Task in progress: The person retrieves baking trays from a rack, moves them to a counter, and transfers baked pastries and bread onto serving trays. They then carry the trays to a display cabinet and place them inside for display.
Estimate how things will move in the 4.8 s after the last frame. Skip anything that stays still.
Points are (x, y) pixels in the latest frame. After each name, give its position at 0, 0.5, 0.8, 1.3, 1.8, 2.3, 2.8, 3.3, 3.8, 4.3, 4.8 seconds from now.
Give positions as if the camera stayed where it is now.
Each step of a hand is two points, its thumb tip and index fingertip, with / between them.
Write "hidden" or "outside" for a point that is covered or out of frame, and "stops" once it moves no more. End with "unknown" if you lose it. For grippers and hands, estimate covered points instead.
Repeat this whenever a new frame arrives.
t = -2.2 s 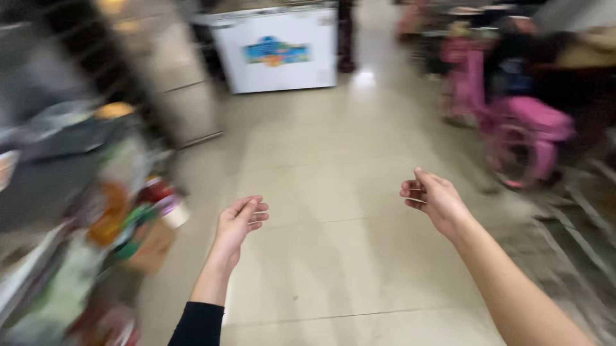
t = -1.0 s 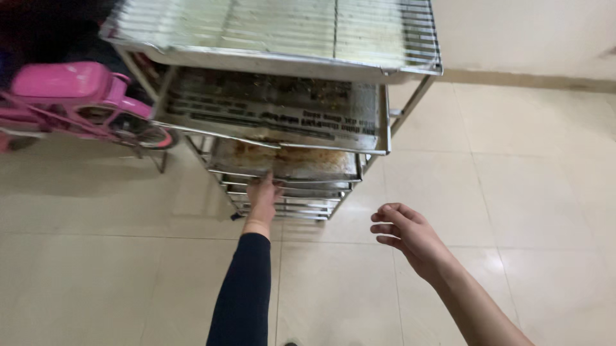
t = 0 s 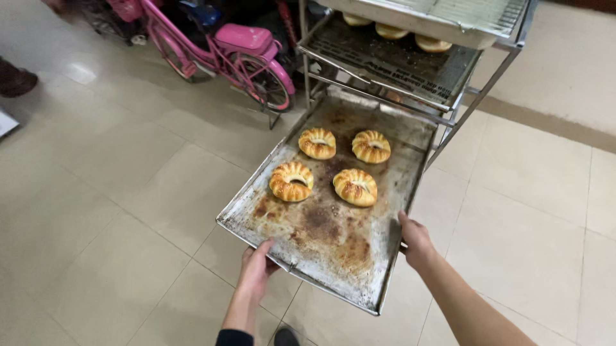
metal baking tray with four ring pastries: (332, 192) (219, 268) outside hidden hidden hidden hidden hidden hidden hidden hidden
left hand: (272, 236)/(275, 234) outside/(138, 331) outside unknown
right hand: (399, 209)/(393, 217) (320, 245)/(319, 249) outside outside unknown

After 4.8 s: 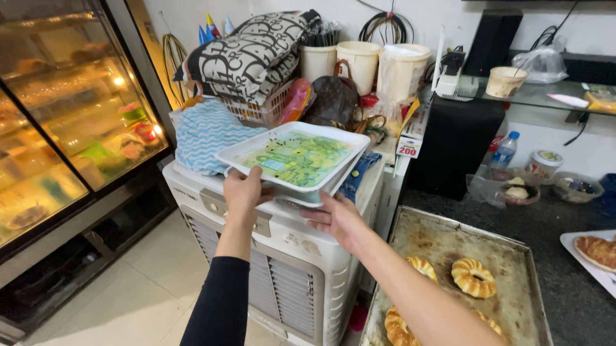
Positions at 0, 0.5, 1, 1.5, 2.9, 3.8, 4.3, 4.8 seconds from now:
white serving tray with green picture: (293, 156) (291, 128) (308, 168) (324, 182) hidden hidden hidden hidden
white serving tray with blue flowers: (322, 188) (377, 152) (483, 183) (533, 263) outside outside outside outside
left hand: (259, 167)/(260, 174) (246, 161)/(249, 162) (267, 200)/(270, 203) (424, 272)/(421, 264) outside outside outside outside
right hand: (324, 192)/(316, 194) (421, 193)/(411, 190) (528, 254)/(516, 243) outside outside outside outside unknown

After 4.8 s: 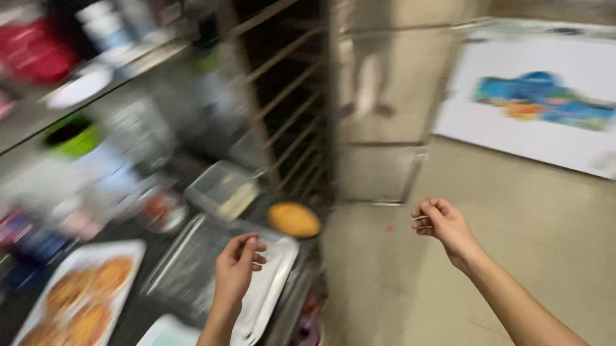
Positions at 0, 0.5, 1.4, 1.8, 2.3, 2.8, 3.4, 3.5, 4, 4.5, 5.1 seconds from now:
left hand: (252, 240)/(258, 237) (557, 174)/(557, 177) outside outside outside outside outside outside outside outside outside
right hand: (426, 203)/(421, 209) outside outside outside outside outside outside outside outside outside outside

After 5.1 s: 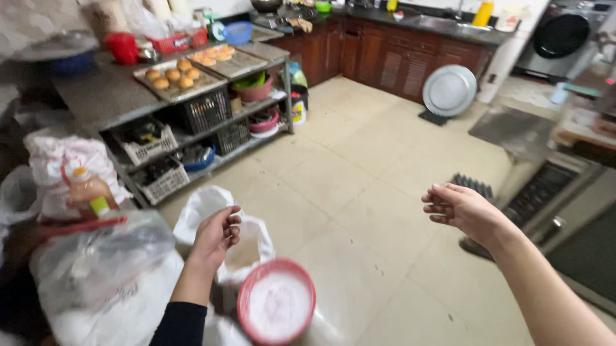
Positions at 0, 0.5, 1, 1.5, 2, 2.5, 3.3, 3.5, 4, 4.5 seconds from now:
orange patterned cloth: (302, 25) (302, 25) (302, 25) (302, 25) (302, 25) (295, 20) (296, 43) (298, 38) (259, 42) (242, 63)
left hand: (229, 207)/(238, 208) (302, 87)/(306, 90) (280, 55)/(282, 56) (300, 14)/(302, 16) outside outside (296, 10)/(295, 11) outside/(294, 2) outside/(261, 2) (235, 45)/(234, 51)
right hand: (438, 186)/(432, 194) (418, 85)/(415, 91) (356, 35)/(354, 40) (359, 20)/(357, 23) (347, 5)/(346, 7) outside/(331, 1) (313, 8)/(315, 9) outside (268, 6)/(265, 4) (246, 26)/(242, 26)

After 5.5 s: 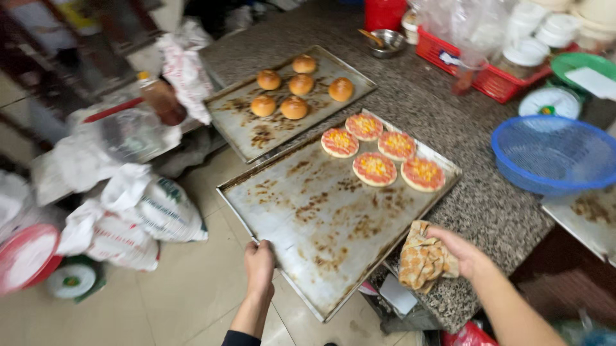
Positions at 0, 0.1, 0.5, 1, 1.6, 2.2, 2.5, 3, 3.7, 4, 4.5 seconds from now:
orange patterned cloth: (425, 257) (415, 256) (401, 246) (231, 206) outside outside outside outside outside outside outside
metal baking tray with five mini pizzas: (332, 207) (324, 217) (308, 246) (49, 278) outside outside outside outside outside outside outside
left hand: (266, 240)/(268, 240) (260, 252)/(258, 251) (233, 306)/(235, 295) outside outside outside outside outside outside outside outside
right hand: (422, 234)/(410, 236) (414, 237)/(401, 243) (403, 236)/(387, 241) (193, 210)/(179, 212) outside outside outside outside outside outside outside

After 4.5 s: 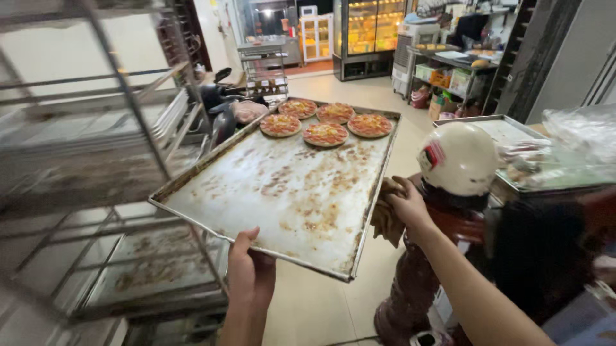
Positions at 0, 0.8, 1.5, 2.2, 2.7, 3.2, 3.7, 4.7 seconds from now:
orange patterned cloth: (389, 211) (357, 97) (380, 75) (368, 62) (359, 55) (337, 56) (320, 56) (307, 53)
metal baking tray with five mini pizzas: (289, 176) (301, 74) (341, 58) (343, 48) (337, 47) (320, 53) (313, 55) (291, 57)
left hand: (252, 229)/(248, 234) (286, 97)/(284, 95) (327, 72)/(326, 72) (330, 56)/(330, 56) (331, 54)/(329, 55) (322, 57)/(320, 59) (320, 59)/(319, 60) (298, 59)/(297, 60)
right hand: (387, 193)/(390, 175) (361, 87)/(367, 80) (382, 68)/(384, 65) (368, 56)/(366, 55) (358, 50)/(355, 52) (334, 52)/(330, 54) (317, 53)/(313, 55) (305, 49)/(302, 51)

